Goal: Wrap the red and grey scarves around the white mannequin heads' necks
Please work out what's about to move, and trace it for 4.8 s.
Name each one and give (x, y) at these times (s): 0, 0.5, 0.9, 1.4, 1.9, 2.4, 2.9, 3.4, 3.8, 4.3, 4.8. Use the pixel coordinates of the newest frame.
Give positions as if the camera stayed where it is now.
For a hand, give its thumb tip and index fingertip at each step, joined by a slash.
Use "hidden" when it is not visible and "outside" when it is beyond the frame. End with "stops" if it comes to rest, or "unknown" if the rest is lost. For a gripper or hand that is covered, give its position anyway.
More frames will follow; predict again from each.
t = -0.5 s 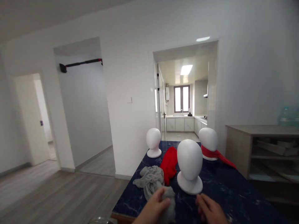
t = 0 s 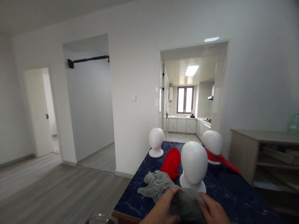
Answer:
grey scarf: (172, 196) (200, 195) (199, 193) (223, 221) (209, 213) (195, 210) (221, 220) (226, 217) (279, 208) (280, 180) (215, 147)
left hand: (177, 222)/(179, 188) (167, 196)/(174, 192) (143, 183)/(151, 172) (227, 210)/(221, 177) (211, 175)/(215, 182) (203, 170)/(201, 175) (228, 212)/(224, 206) (273, 157)/(288, 161) (222, 89)/(238, 91) (212, 104)/(220, 108) (214, 138)/(204, 136)
right hand: (195, 200)/(190, 197) (234, 181)/(228, 180) (260, 183)/(251, 178) (227, 183)/(215, 178) (224, 204)/(215, 193) (228, 202)/(222, 201) (228, 191)/(216, 180) (205, 215)/(190, 184) (251, 201)/(235, 184) (250, 172)/(253, 176) (234, 188)/(241, 195)

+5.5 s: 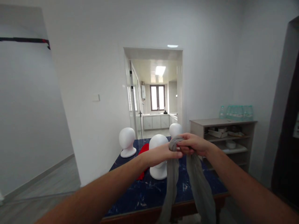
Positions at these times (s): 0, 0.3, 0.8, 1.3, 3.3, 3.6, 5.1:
grey scarf: (177, 149) (181, 141) (185, 156) (191, 133) (171, 164) (163, 174) hidden
left hand: (182, 157)/(186, 151) (182, 131)/(181, 135) (155, 104)/(157, 105) (145, 137)/(142, 137) (165, 164)/(166, 166) (168, 164)/(169, 168) unknown
right hand: (178, 145)/(177, 146) (180, 158)/(173, 150) (190, 171)/(184, 164) (197, 130)/(199, 133) (182, 166)/(182, 164) (169, 174)/(166, 172) (172, 170)/(172, 175)

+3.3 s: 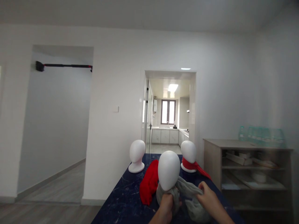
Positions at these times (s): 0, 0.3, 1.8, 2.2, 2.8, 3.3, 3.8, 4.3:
white mannequin head: (169, 174) (169, 174) (169, 174) (169, 174) (170, 178) (173, 178) (179, 182) (201, 174)
grey scarf: (185, 190) (175, 200) hidden (173, 213) (178, 204) (182, 198) (186, 200) (198, 190)
right hand: (199, 195)/(198, 192) (182, 202)/(179, 199) (185, 197)/(185, 205) (176, 201)/(173, 215) (186, 212)/(180, 205) (223, 208)/(220, 209) (183, 203)/(182, 190) (201, 184)/(204, 181)

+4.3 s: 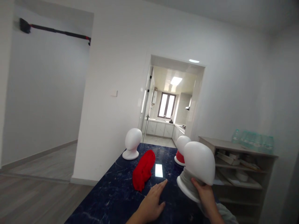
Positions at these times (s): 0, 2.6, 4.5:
white mannequin head: (198, 169) (193, 164) (193, 164)
white mannequin head: (133, 143) (133, 143) (139, 148)
grey scarf: (189, 182) (190, 174) (193, 177)
red scarf: (144, 170) (144, 170) (158, 173)
left hand: (161, 206)/(167, 181) (163, 197)/(165, 188) (137, 159)/(134, 156)
right hand: (194, 178)/(196, 175) (185, 174)/(196, 171) (168, 190)/(163, 182)

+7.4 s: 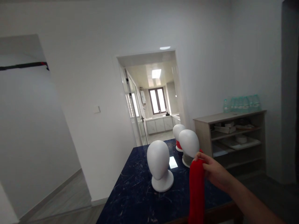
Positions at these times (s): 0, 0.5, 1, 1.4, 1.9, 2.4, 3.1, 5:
red scarf: (197, 187) (177, 192) (170, 200) (170, 194) (174, 184) (183, 180) (195, 146) (177, 186)
right hand: (196, 164)/(197, 162) (177, 180)/(171, 178) (177, 194)/(171, 197) (182, 183)/(179, 190) (185, 192)/(175, 187) (185, 218)/(180, 212) (198, 144)/(199, 150) (171, 169)/(166, 162)

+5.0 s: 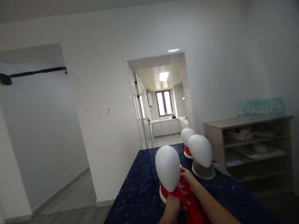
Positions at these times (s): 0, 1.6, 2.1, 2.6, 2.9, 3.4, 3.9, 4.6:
red scarf: (188, 199) (179, 192) (184, 198) (182, 202) (181, 202) (177, 204) (171, 206) (157, 205)
right hand: (180, 178)/(174, 169) (186, 196)/(186, 200) (194, 189)/(191, 189) (196, 185)/(190, 182) (196, 185)/(191, 183) stops

